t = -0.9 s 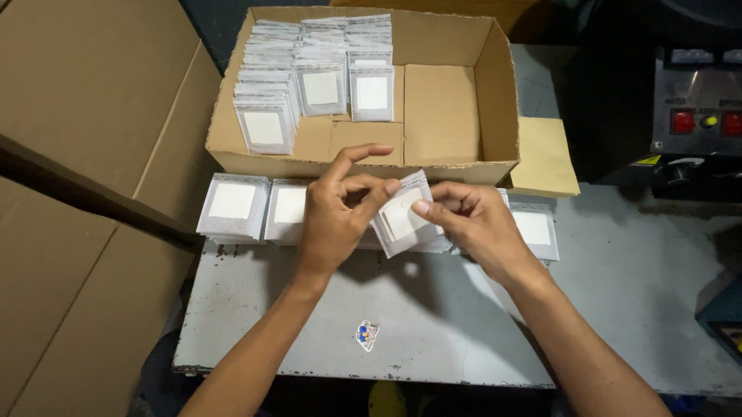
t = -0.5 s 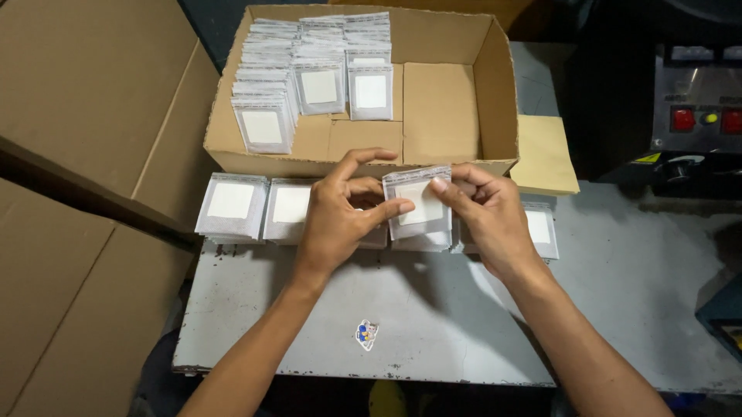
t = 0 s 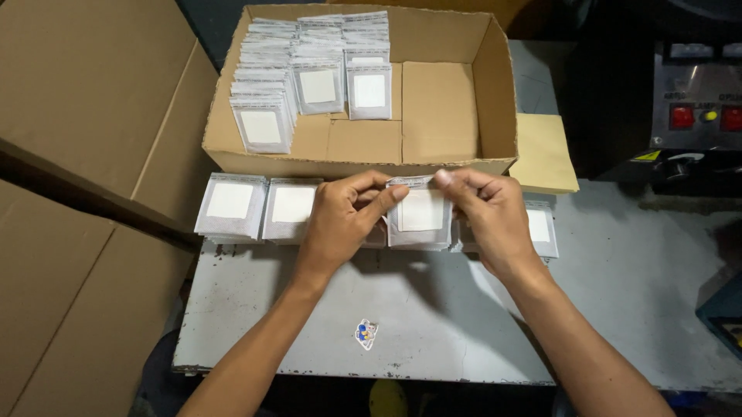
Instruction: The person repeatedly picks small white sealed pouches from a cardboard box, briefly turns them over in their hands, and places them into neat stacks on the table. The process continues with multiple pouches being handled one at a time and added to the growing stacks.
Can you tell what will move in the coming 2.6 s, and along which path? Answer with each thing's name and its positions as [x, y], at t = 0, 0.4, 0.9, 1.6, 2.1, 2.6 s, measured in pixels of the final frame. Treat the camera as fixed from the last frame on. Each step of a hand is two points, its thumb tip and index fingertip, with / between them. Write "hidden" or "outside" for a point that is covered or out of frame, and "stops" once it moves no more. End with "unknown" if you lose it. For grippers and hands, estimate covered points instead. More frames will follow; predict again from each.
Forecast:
small bunch of white sealed pouches: [419, 210] [417, 182] [427, 163] [506, 119] [505, 148] [488, 208]
left hand: [405, 188]/[403, 195] [409, 207]/[387, 157] [403, 194]/[378, 142] [404, 192]/[394, 163] [423, 216]/[422, 197] [435, 223]/[434, 210]
right hand: [432, 180]/[426, 184] [420, 191]/[426, 169] [441, 179]/[446, 156] [517, 141]/[523, 128] [525, 160]/[525, 153] [505, 215]/[500, 201]

